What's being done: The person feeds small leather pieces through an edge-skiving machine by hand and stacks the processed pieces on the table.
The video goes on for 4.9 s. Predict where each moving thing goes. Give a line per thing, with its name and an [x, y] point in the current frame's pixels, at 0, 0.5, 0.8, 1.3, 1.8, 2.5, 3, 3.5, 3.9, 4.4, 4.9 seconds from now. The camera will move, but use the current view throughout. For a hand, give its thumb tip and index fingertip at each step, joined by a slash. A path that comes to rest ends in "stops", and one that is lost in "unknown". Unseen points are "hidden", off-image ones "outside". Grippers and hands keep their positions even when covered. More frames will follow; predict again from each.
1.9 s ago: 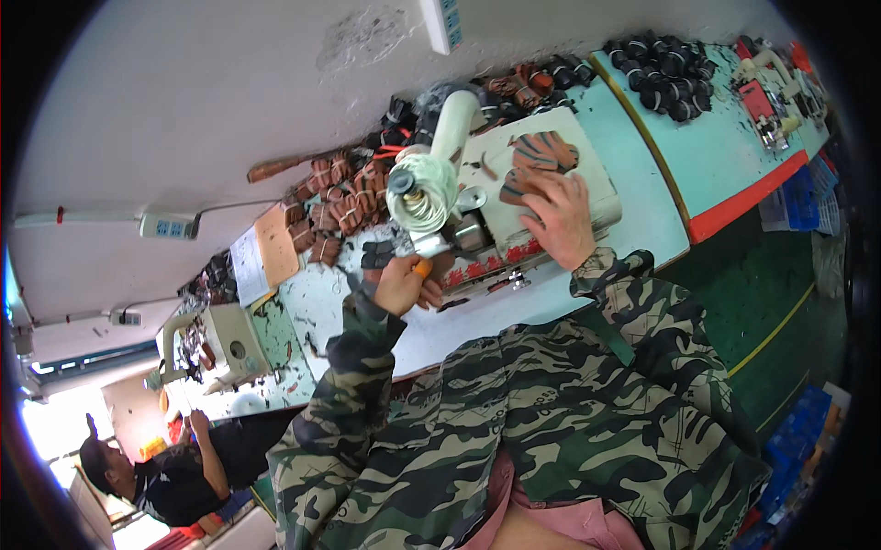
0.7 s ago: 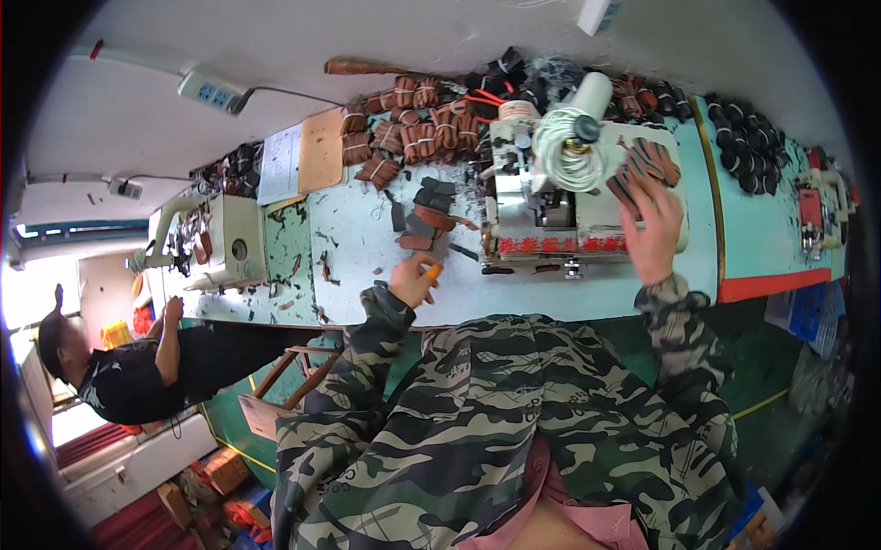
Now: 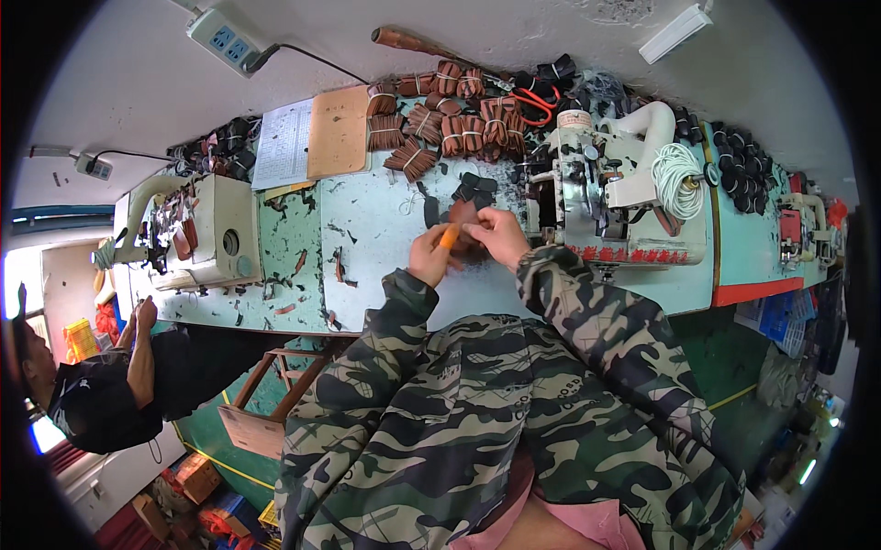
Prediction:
bunch of brown leather pieces: [461, 239] [437, 256] [413, 264] [424, 275] [410, 290] [394, 269] [395, 261] [396, 247] [403, 252] [415, 269] [421, 287]
left hand: [451, 237]/[452, 228] [434, 247]/[444, 246] [418, 260]/[425, 263] [423, 261]/[438, 261] [409, 273]/[423, 273] [404, 262]/[408, 262] [399, 248]/[401, 258] [396, 244]/[397, 235] [406, 250]/[407, 240] [424, 268]/[430, 262] [429, 280]/[437, 282]
right hand: [463, 229]/[467, 227] [447, 268]/[448, 270] [454, 236]/[463, 234] [443, 266]/[442, 259] [424, 287]/[421, 282] [426, 265]/[439, 259] [420, 232]/[428, 225] [421, 239]/[414, 238] [411, 277]/[415, 279] [427, 261]/[429, 261] [433, 269]/[437, 268]

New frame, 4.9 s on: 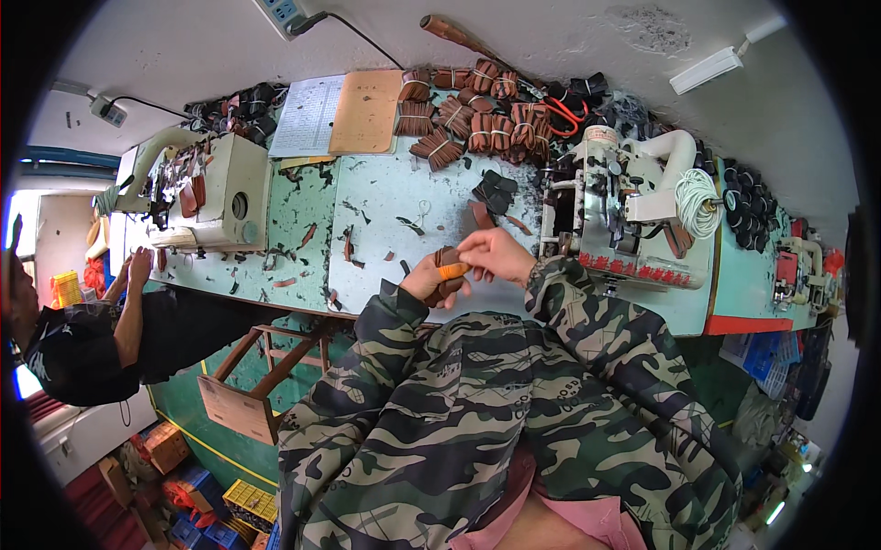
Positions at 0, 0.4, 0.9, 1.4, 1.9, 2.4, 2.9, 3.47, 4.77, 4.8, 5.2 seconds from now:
bunch of brown leather pieces: [449, 269] [362, 249] [433, 318] [691, 311] [750, 269] [727, 265] [730, 265] [732, 278] [696, 279] [694, 278] [685, 271]
left hand: [462, 262]/[467, 266] [384, 245]/[382, 242] [448, 318]/[446, 326] [698, 329]/[691, 320] [758, 276]/[755, 263] [720, 272]/[732, 233] [723, 277]/[737, 238] [733, 276]/[729, 266] [696, 262]/[687, 269] [695, 260]/[687, 267] [689, 256]/[678, 262]
right hand: [465, 252]/[467, 252] [476, 242]/[483, 239] [491, 349]/[484, 346] [728, 280]/[731, 270] [751, 291]/[743, 278] [726, 282]/[735, 266] [724, 278]/[734, 260] [734, 293]/[744, 274] [707, 284]/[699, 277] [706, 284]/[698, 276] [691, 271]/[686, 265]

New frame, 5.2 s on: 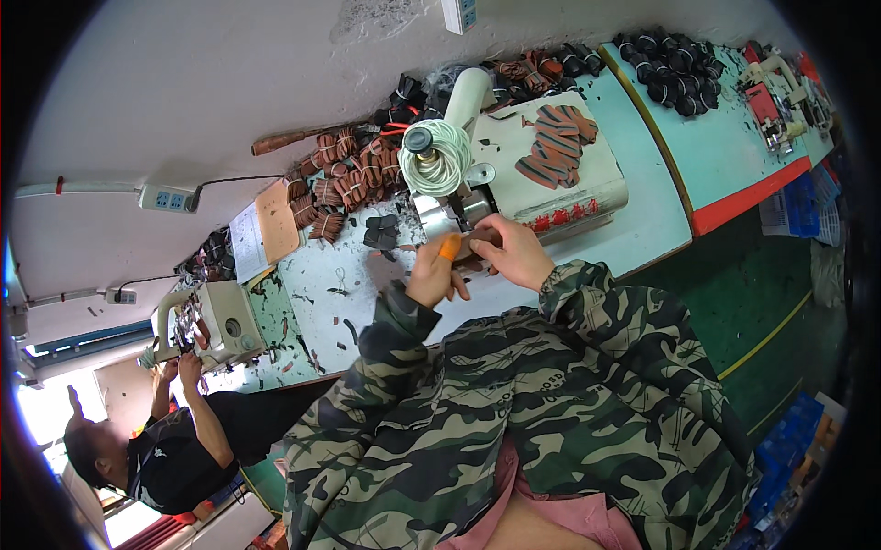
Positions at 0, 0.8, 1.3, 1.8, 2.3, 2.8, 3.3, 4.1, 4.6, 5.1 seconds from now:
bunch of brown leather pieces: [471, 246] [432, 241] [437, 238] [434, 241] [435, 238] [446, 266] [489, 231] [524, 204] [526, 232] [445, 246]
left hand: [449, 234]/[469, 237] [430, 220]/[440, 232] [432, 217]/[439, 229] [432, 221]/[435, 231] [431, 218]/[437, 230] [440, 252]/[445, 263] [472, 244]/[471, 225] [518, 230]/[510, 192] [524, 244]/[527, 230] [443, 236]/[446, 243]
right hand: [475, 242]/[478, 235] [487, 215]/[489, 200] [494, 221]/[491, 213] [495, 221]/[493, 213] [498, 221]/[498, 212] [498, 220]/[494, 209] [510, 224]/[507, 216] [548, 201]/[545, 193] [543, 206]/[546, 196] [522, 218]/[522, 205]

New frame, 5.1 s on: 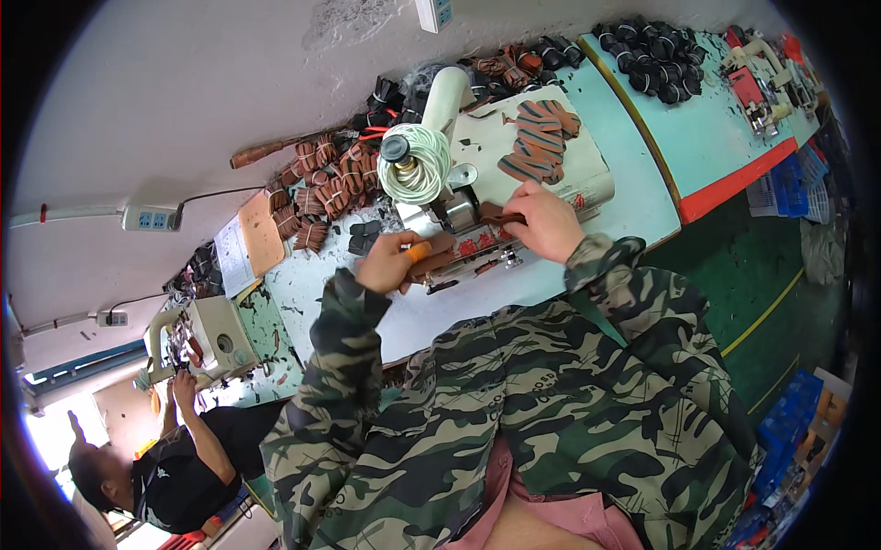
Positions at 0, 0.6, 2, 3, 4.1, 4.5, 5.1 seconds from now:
bunch of brown leather pieces: [432, 256] [434, 250] [424, 247] [508, 211] [529, 187] [508, 227] [467, 251]
left hand: [429, 246]/[433, 252] [430, 243]/[437, 251] [423, 230]/[423, 239] [495, 221]/[488, 175] [526, 198]/[505, 161] [513, 233]/[503, 225] [435, 237]/[476, 236]
right hand: [510, 222]/[509, 208] [474, 226]/[471, 209] [471, 237]/[464, 220] [512, 189]/[509, 171] [535, 208]/[535, 185] [502, 235]/[502, 218] [477, 237]/[474, 232]

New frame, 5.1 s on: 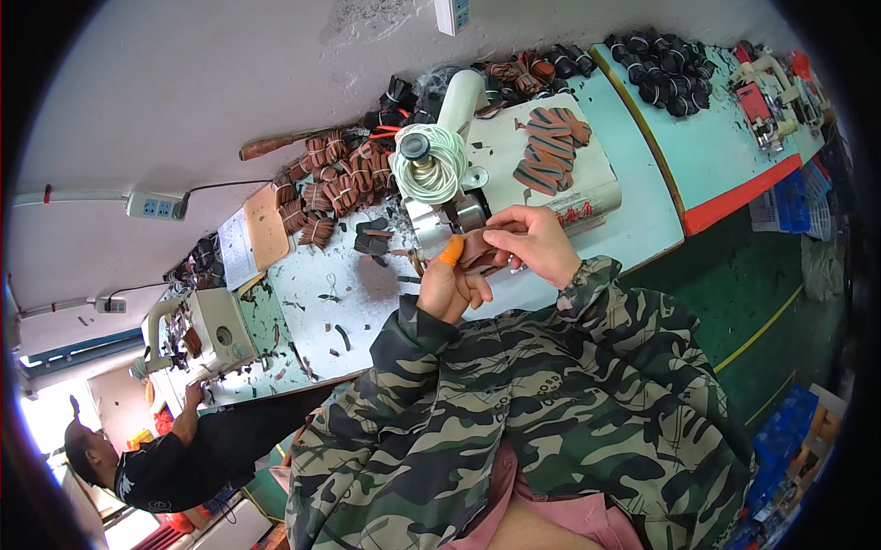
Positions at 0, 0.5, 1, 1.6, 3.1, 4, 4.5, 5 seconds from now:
bunch of brown leather pieces: [479, 249] [469, 255] [441, 251] [430, 252] [436, 259] [434, 247] [434, 250] [449, 238]
left hand: [448, 233]/[487, 236] [442, 241]/[473, 241] [419, 238]/[439, 245] [418, 234]/[432, 243] [428, 239]/[439, 247] [419, 230]/[430, 237] stops
right hand: [490, 236]/[487, 231] [476, 245]/[478, 238] [469, 239]/[475, 242] [486, 229]/[481, 221] [476, 229]/[475, 221] [488, 230]/[485, 219] [491, 227]/[487, 216] [481, 232]/[475, 210]

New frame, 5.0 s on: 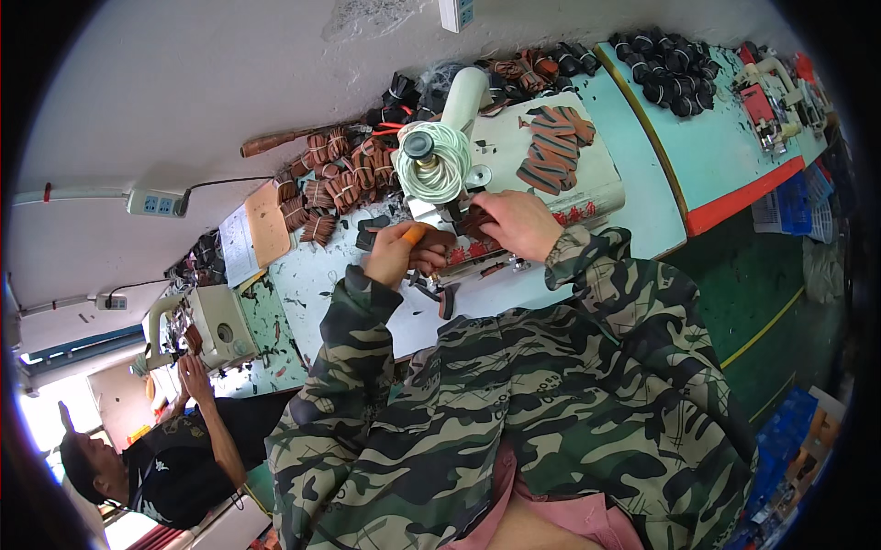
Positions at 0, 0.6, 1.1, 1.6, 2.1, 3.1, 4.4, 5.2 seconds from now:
bunch of brown leather pieces: [454, 234] [486, 214] [536, 182] [547, 177] stops
small leather piece with grey back: [446, 302] [446, 302] [446, 302] [446, 302] [461, 310] [407, 304] [300, 180] [400, 185]
small brown leather piece: hidden hidden hidden hidden hidden hidden [395, 90] [432, 19]
left hand: [425, 228]/[438, 234] [460, 268]/[455, 261] [440, 302]/[436, 297] [432, 225]/[435, 225] [454, 309]/[446, 304] [436, 265]/[444, 271] [332, 210]/[332, 210] [403, 216]/[405, 222]
right hand: [489, 228]/[483, 206] [512, 214]/[508, 194] [549, 195]/[551, 173] [493, 220]/[495, 209] [564, 152]/[569, 142] [448, 261]/[442, 262] [405, 90]/[411, 89] [449, 35]/[457, 38]

